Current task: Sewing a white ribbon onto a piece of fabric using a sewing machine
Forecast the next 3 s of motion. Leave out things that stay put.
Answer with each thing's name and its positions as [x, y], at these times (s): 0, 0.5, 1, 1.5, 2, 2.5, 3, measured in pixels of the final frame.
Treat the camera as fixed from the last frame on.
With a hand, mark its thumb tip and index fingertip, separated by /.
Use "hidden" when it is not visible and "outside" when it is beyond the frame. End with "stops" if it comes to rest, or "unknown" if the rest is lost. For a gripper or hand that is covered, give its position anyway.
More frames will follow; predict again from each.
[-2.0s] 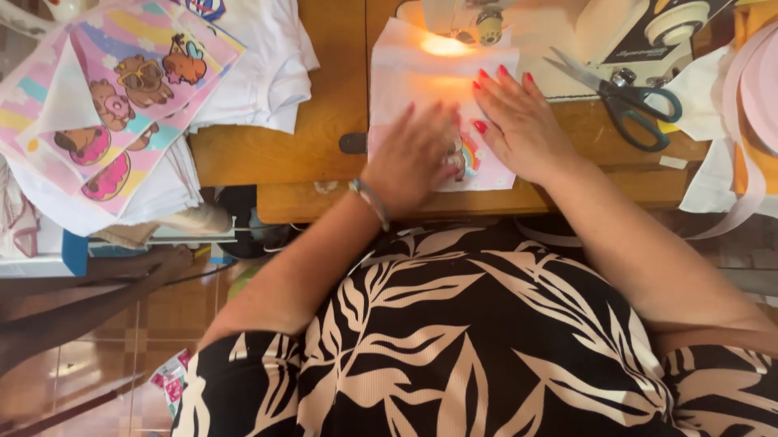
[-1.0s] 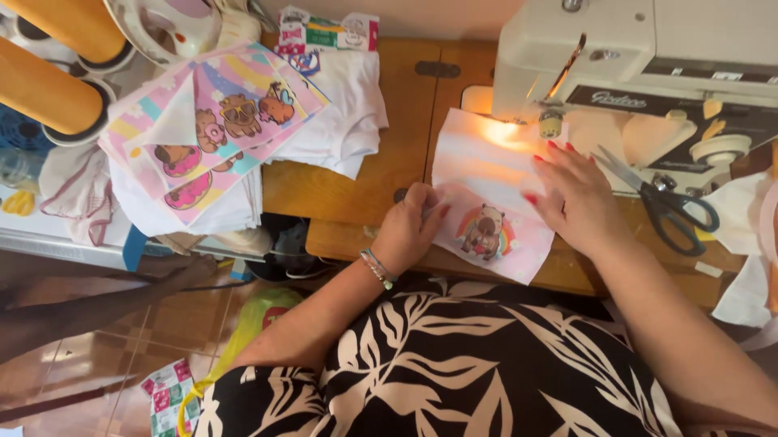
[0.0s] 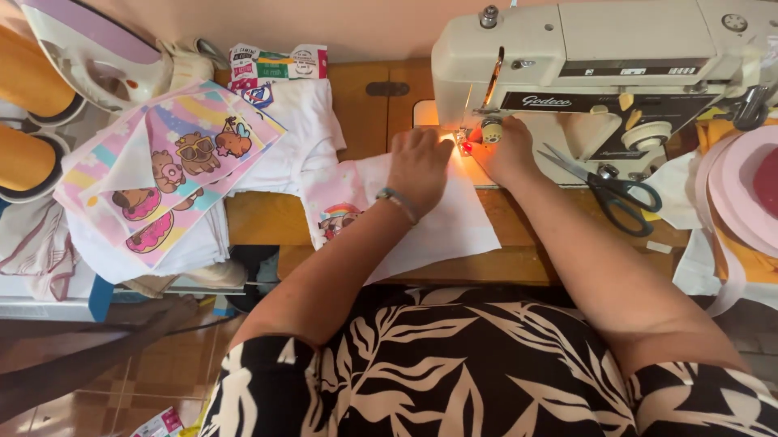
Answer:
white and pink fabric piece with capybara rainbow print: [407, 218] [409, 215] [396, 205] [406, 220] stops
long pale pinkish-white ribbon: [734, 285] [734, 285] [734, 285] [734, 285] [734, 285] [734, 285] [736, 253]
left hand: [443, 161]/[447, 151] [450, 158]/[457, 151] [466, 188]/[444, 152] [448, 203]/[440, 178] [425, 330]/[430, 323] [447, 302]/[430, 306] [480, 291]/[465, 294]
right hand: [464, 147]/[479, 138] [483, 149]/[490, 147] [508, 125]/[512, 128] [490, 196]/[487, 176] [495, 200]/[495, 192] [631, 366]/[522, 366] [757, 246]/[771, 248]

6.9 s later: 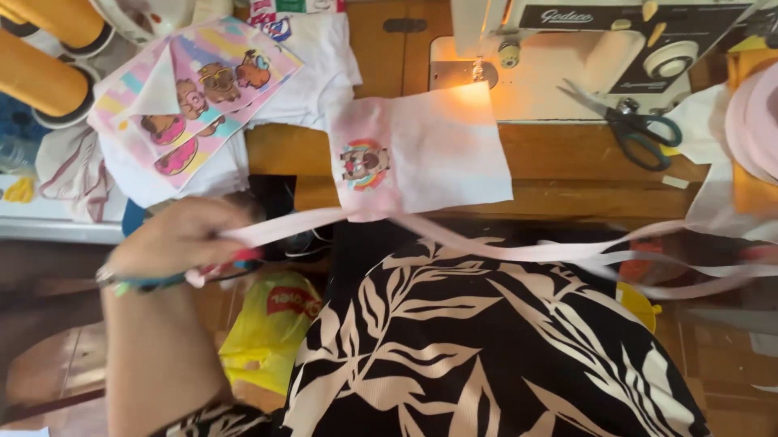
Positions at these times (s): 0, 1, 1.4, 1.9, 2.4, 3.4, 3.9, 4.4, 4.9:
long pale pinkish-white ribbon: [419, 226] [508, 222] [518, 222] [540, 223] [516, 184] [528, 152] [519, 153] [516, 156] [514, 160]
left hand: [253, 253]/[249, 256] [500, 206]/[500, 195] [471, 200]/[460, 196] [541, 221]/[511, 204] [512, 172]/[499, 176] [482, 108]/[480, 99] [472, 91]/[464, 107] [480, 113]/[480, 107] [482, 120]/[479, 95]

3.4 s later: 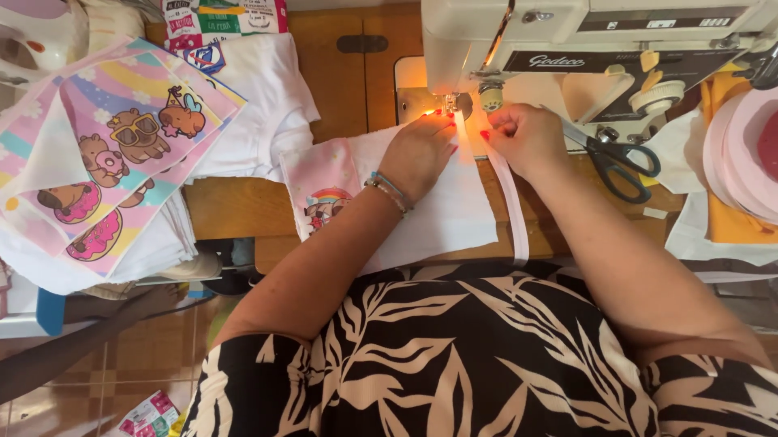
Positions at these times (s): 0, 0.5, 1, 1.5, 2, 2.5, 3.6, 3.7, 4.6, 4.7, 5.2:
white and pink fabric piece with capybara rainbow print: [389, 198] [387, 196] [386, 194] [384, 194] [384, 194] [384, 194] [388, 197] [388, 200] [390, 187] stops
long pale pinkish-white ribbon: [507, 188] [500, 193] [496, 195] [493, 199] [493, 199] [494, 199] [510, 245] [509, 247] [504, 241] [504, 241] [489, 215]
left hand: [456, 143]/[453, 132] [446, 131]/[437, 147] [455, 150]/[454, 143] [458, 159]/[453, 133] [458, 160]/[456, 135] [460, 161]/[458, 135] [450, 159]/[465, 131] [448, 163]/[463, 131] [455, 155]/[458, 124] stops
right hand: [491, 136]/[491, 124] [486, 143]/[486, 132] [479, 150]/[479, 140] [477, 150]/[478, 142] [475, 147]/[476, 139] [472, 148]/[474, 140] [463, 160]/[470, 159] [466, 163]/[471, 160] [461, 161]/[466, 154] stops

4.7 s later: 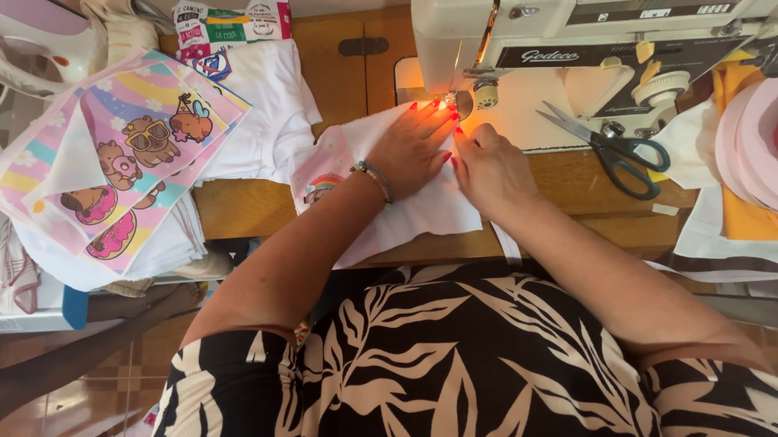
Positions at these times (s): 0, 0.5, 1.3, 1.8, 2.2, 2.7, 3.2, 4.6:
white and pink fabric piece with capybara rainbow print: [387, 185] [387, 181] [387, 176] [388, 173] [389, 174] [391, 169] [389, 158] [383, 160]
long pale pinkish-white ribbon: [503, 238] [488, 211] [483, 202] [499, 233] [498, 234] [493, 220] [491, 213] [488, 234]
left hand: [454, 153]/[457, 120] [454, 153]/[458, 118] [452, 151]/[457, 116] [454, 150]/[457, 116] [455, 145]/[456, 114] [456, 153]/[455, 116] [454, 170]/[453, 144] [452, 173]/[455, 131]
right hand: [459, 157]/[464, 149] [463, 153]/[466, 145] [476, 128]/[485, 133] [459, 152]/[457, 142] [461, 150]/[460, 141] [463, 149]/[462, 139] [472, 152]/[467, 134] [460, 160]/[460, 151]

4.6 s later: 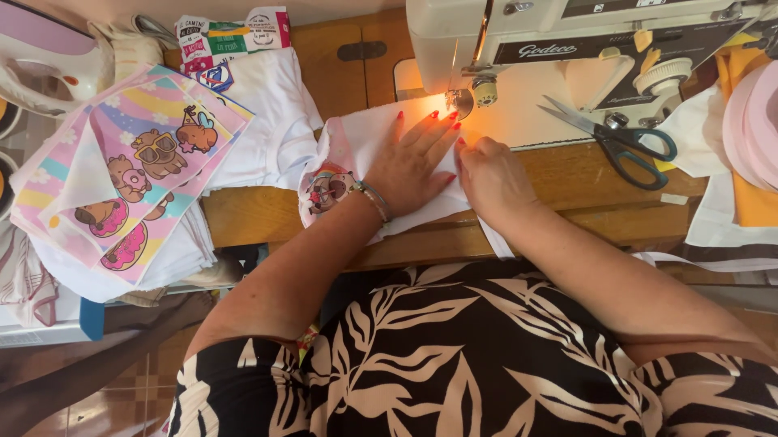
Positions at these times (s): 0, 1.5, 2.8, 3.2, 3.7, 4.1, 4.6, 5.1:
white and pink fabric piece with capybara rainbow print: [384, 166] [382, 150] [385, 141] [383, 145] [381, 147] [380, 146] [380, 145] [381, 136]
long pale pinkish-white ribbon: [492, 235] [490, 224] [485, 216] [482, 216] [481, 226] [484, 234] stops
left hand: [454, 177]/[455, 135] [451, 162]/[450, 123] [440, 184]/[441, 175] [456, 173]/[453, 137] [455, 179]/[458, 145] [453, 181]/[453, 131] [456, 181]/[458, 135] [455, 169]/[458, 126]
right hand: [461, 163]/[461, 154] [458, 146]/[458, 140] [474, 158]/[469, 138] [472, 160]/[469, 141] [461, 165]/[460, 147] [461, 169]/[459, 155] [464, 168]/[461, 154] [464, 160]/[461, 145]

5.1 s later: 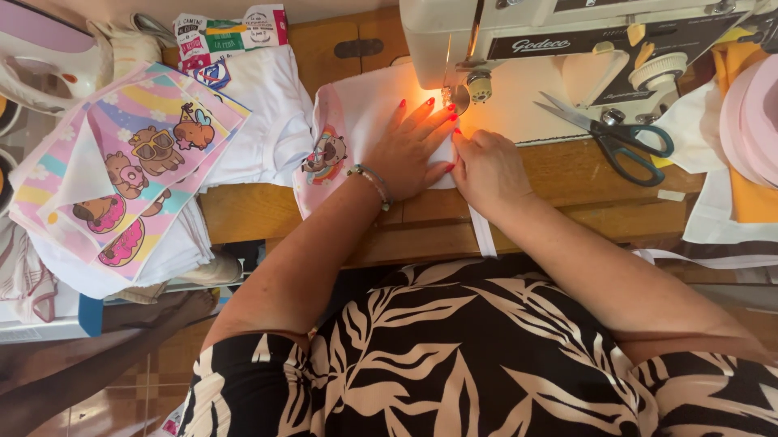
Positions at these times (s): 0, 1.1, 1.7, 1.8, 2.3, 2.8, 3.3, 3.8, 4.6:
white and pink fabric piece with capybara rainbow print: [377, 134] [375, 124] [372, 120] stops
long pale pinkish-white ribbon: [481, 229] [487, 223] [484, 220] [484, 220] [480, 219] [486, 235] [487, 236] [497, 243] [490, 238]
left hand: [451, 166]/[453, 123] [448, 155]/[450, 135] [446, 145]/[445, 149] [447, 145]/[449, 149] [451, 154]/[456, 152] [443, 150]/[453, 133] [441, 153]/[461, 126] [458, 148]/[461, 124] [457, 143]/[457, 121]
right hand: [459, 157]/[457, 142] [463, 156]/[463, 137] [465, 162]/[463, 144] [464, 161]/[462, 143] [464, 168]/[461, 146] [464, 172]/[459, 165] [462, 175]/[461, 167] [463, 176]/[465, 180] [463, 168]/[456, 157]

